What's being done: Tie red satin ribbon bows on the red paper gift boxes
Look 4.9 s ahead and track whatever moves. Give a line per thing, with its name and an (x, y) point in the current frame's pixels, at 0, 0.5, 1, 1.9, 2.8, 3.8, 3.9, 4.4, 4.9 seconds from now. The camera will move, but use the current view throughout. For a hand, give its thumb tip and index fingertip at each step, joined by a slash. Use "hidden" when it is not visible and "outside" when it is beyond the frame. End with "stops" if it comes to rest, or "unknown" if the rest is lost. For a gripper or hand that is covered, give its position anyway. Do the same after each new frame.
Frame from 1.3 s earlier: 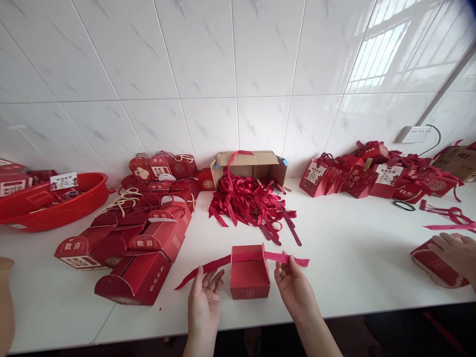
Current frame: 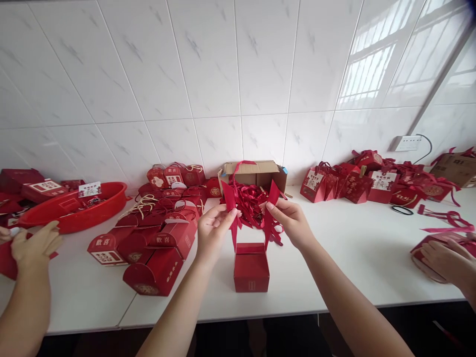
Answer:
small red paper gift box with gold characters: (251, 268) (254, 267) (263, 266) stops
red satin ribbon: (251, 248) (253, 248) (261, 246) (258, 213) (260, 221) (260, 254) stops
left hand: (236, 212)/(236, 208) (236, 213)/(236, 212) (239, 212)/(240, 209) (260, 216)/(258, 212) (256, 217)/(261, 202) (208, 267)/(208, 263) (212, 264)/(212, 259) (255, 259)/(256, 250) (255, 260)/(245, 255)
right hand: (267, 205)/(262, 212) (273, 202)/(266, 207) (282, 201)/(275, 209) (267, 213)/(260, 214) (271, 222)/(258, 216) (319, 254)/(320, 255) (322, 248)/(332, 241) (268, 265)/(266, 244) (275, 253)/(272, 251)

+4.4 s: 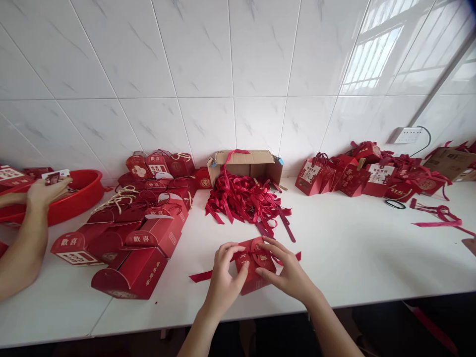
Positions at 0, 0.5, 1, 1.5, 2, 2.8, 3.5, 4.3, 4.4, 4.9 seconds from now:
red satin ribbon: (251, 255) (250, 256) (252, 256) (251, 255) (254, 253) (254, 256) (268, 241) (256, 248) (257, 251) (252, 249)
left hand: (244, 261)/(246, 250) (245, 262)/(234, 256) (248, 261)/(236, 271) (249, 258)/(234, 262) (244, 255)/(234, 270) (242, 257)/(231, 273) (264, 256)/(254, 252) (248, 252)/(242, 247) (243, 255)/(237, 251) (239, 254)/(228, 272)
right hand: (259, 268)/(257, 244) (267, 254)/(263, 251) (263, 253)/(276, 260) (265, 242)/(275, 251) (269, 248)/(282, 260) (274, 241)/(281, 257) (283, 241)/(276, 244) (258, 247)/(255, 252) stops

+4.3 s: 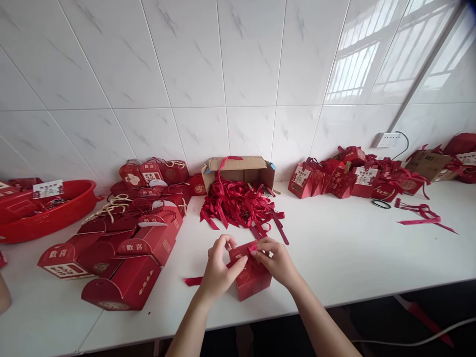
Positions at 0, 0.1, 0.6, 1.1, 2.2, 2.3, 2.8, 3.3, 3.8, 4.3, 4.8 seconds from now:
left hand: (242, 256)/(235, 251) (237, 259)/(231, 255) (233, 258)/(223, 277) (241, 245)/(243, 268) (245, 255)/(245, 255) (244, 256)/(243, 259) (242, 253)/(247, 251) (244, 252)/(245, 256) (245, 254)/(247, 250) (245, 254)/(245, 252) (246, 252)/(246, 254)

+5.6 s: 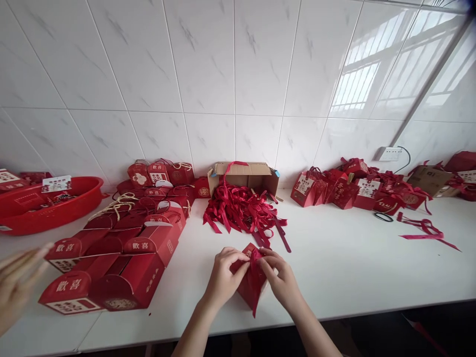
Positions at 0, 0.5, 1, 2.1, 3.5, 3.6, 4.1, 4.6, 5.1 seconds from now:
red satin ribbon: (254, 259) (249, 266) (249, 264) (248, 272) (251, 265) (250, 263) (252, 265) stops
left hand: (246, 262)/(250, 263) (246, 262)/(251, 263) (244, 264)/(250, 263) (237, 261)/(245, 264) (251, 259)/(248, 260) (252, 260)/(251, 262) (255, 267)/(252, 263) (259, 263)/(253, 263) (260, 269)/(255, 268)
right hand: (260, 259)/(256, 268) (269, 262)/(260, 250) (269, 279)/(263, 259) (258, 276)/(243, 276) (256, 275)/(244, 277) (257, 275)/(242, 278) (265, 261)/(259, 268) (265, 262)/(259, 256) (269, 260)/(269, 264)

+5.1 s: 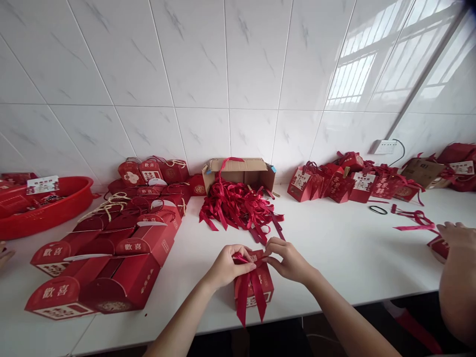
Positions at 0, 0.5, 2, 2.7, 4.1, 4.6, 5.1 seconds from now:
left hand: (256, 267)/(251, 266) (257, 263)/(237, 263) (254, 266)/(252, 263) (246, 253)/(246, 262) (236, 261)/(238, 269) (242, 256)/(245, 257) (233, 247)/(238, 240)
right hand: (266, 258)/(266, 261) (268, 259)/(269, 263) (275, 263)/(276, 266) (253, 268)/(252, 269) (254, 268)/(248, 266) (251, 270)/(249, 269) (258, 267)/(259, 268)

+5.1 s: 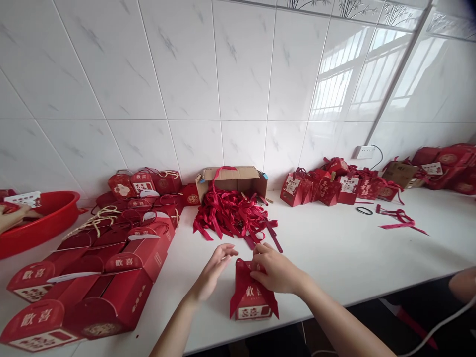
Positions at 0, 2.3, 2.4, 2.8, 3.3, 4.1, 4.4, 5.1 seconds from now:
small red paper gift box with gold characters: (254, 294) (335, 210) stops
red satin ribbon: (248, 271) (338, 202) stops
dark red paper gift box with folded flaps: (111, 301) hidden (150, 298) (176, 291) (199, 285) (224, 281) stops
red satin ribbon: hidden hidden hidden hidden hidden hidden (248, 219) (291, 181)
right hand: (254, 274)/(255, 275) (294, 263)/(293, 253) (295, 263)/(293, 253) (294, 263)/(293, 253) (294, 263)/(293, 253) (269, 231)/(266, 231) (245, 220)/(247, 221) (299, 172)/(301, 174)

